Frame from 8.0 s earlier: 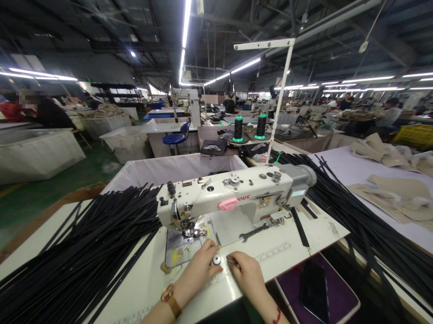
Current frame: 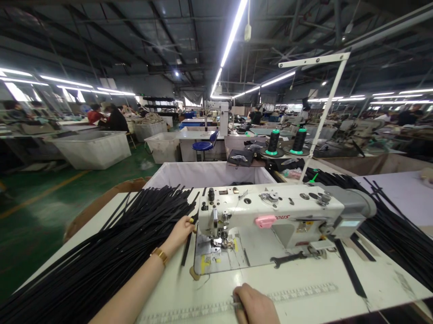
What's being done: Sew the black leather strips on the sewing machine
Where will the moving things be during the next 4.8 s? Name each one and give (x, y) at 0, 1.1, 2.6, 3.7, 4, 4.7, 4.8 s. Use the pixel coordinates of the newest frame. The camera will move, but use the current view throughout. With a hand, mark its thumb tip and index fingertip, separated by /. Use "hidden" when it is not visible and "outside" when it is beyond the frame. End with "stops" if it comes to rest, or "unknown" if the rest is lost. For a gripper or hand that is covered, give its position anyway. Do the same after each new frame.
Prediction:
black leather strip: (189, 238) (196, 256) (166, 277) (167, 288) stops
left hand: (198, 225)/(196, 224) (199, 261)/(198, 256) (156, 302)/(158, 289) (159, 316)/(161, 296) (158, 306)/(163, 290) (157, 309)/(163, 295) (157, 310)/(164, 295)

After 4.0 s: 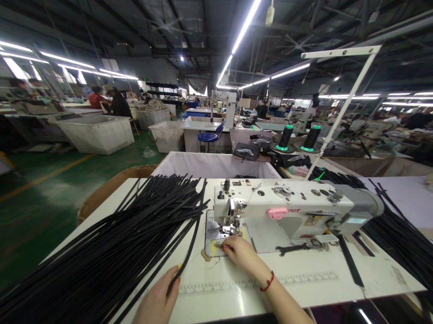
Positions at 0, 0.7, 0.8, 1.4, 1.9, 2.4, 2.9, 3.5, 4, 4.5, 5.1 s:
small thread snips: (225, 247) (227, 252) (228, 252) (230, 257) (226, 278) (229, 275) (228, 266) (238, 261) (229, 268) (223, 264) (220, 264)
black leather strip: (184, 265) (184, 267) (184, 266) (195, 269) (215, 272) (215, 268) (215, 270) (215, 271) (216, 271) (216, 270) (217, 264)
left hand: (177, 280)/(179, 267) (176, 282)/(180, 271) (177, 283)/(180, 271) (192, 281)/(195, 275) (213, 283)/(217, 274) (217, 279)/(218, 271) (217, 278)/(218, 269) (216, 277)/(218, 268) (217, 274)/(220, 267) (218, 265)/(220, 271) (221, 269)/(217, 274)
right hand: (229, 245)/(226, 249) (222, 241)/(219, 244) (223, 242)/(219, 245) (234, 262)/(229, 259) (221, 276)/(216, 272) (223, 271)/(218, 270) (220, 265)/(219, 273) (236, 264)/(231, 259) (229, 274)/(226, 265) (226, 267)/(224, 263) (223, 266)/(221, 263)

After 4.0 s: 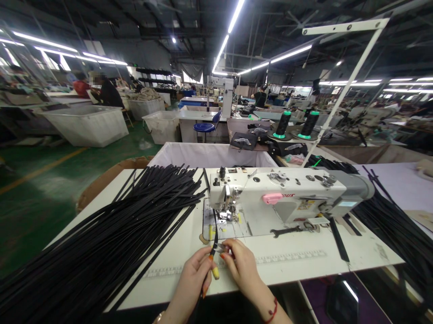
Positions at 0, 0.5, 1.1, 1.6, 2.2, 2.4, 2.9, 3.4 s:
small thread snips: (225, 249) (220, 246) (216, 246) (232, 254) (224, 285) (220, 299) (232, 261) (230, 243)
black leather strip: (212, 252) (212, 251) (213, 246) (212, 252) (210, 270) (212, 271) (221, 254) (221, 247)
left hand: (214, 255)/(216, 249) (214, 247)/(217, 252) (217, 250)/(213, 255) (212, 253)/(215, 255) (212, 285)/(213, 278) (206, 290)/(212, 286) (222, 244)/(228, 232) (204, 218)/(207, 212)
right hand: (225, 254)/(223, 246) (222, 249)/(221, 245) (219, 248)/(217, 245) (224, 251)/(223, 245) (210, 284)/(209, 273) (204, 300)/(205, 276) (223, 261)/(221, 239) (222, 249)/(220, 237)

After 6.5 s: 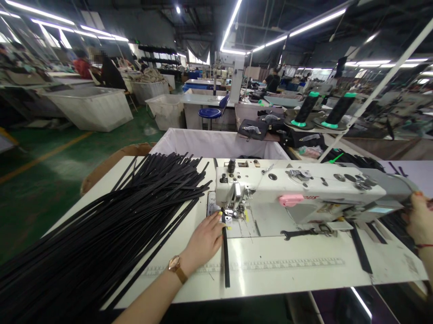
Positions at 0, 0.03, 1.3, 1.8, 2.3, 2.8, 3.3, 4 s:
small thread snips: hidden hidden (228, 301) (228, 296) (230, 297) (230, 290) stops
black leather strip: (225, 245) (226, 247) (226, 242) (226, 241) (226, 240) (225, 236) (224, 228) (224, 213)
left hand: (219, 234)/(225, 224) (217, 231)/(224, 222) (218, 232)/(223, 218) (219, 239)/(224, 223) (221, 248)/(225, 229) (220, 244)/(225, 228) (221, 242)/(225, 225) (219, 237)/(224, 222)
right hand: (410, 190)/(414, 198) (412, 191)/(418, 198) (239, 297)/(225, 269) (240, 295)/(225, 265) (233, 285)/(225, 268) (236, 279)/(226, 262) stops

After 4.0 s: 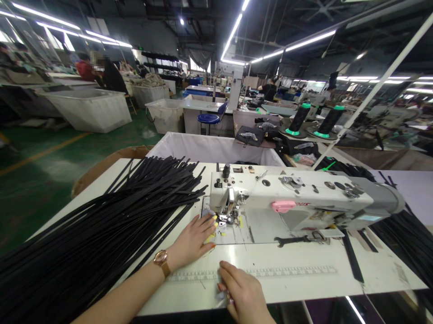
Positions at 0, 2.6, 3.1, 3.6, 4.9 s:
small thread snips: (224, 299) hidden (199, 272) (185, 291) (206, 252)
black leather strip: (218, 218) (197, 177) (130, 291) (180, 273) (185, 253)
left hand: (213, 243)/(218, 227) (185, 158)/(187, 160) (36, 313)/(62, 294) outside/(119, 321) (176, 256)/(179, 257)

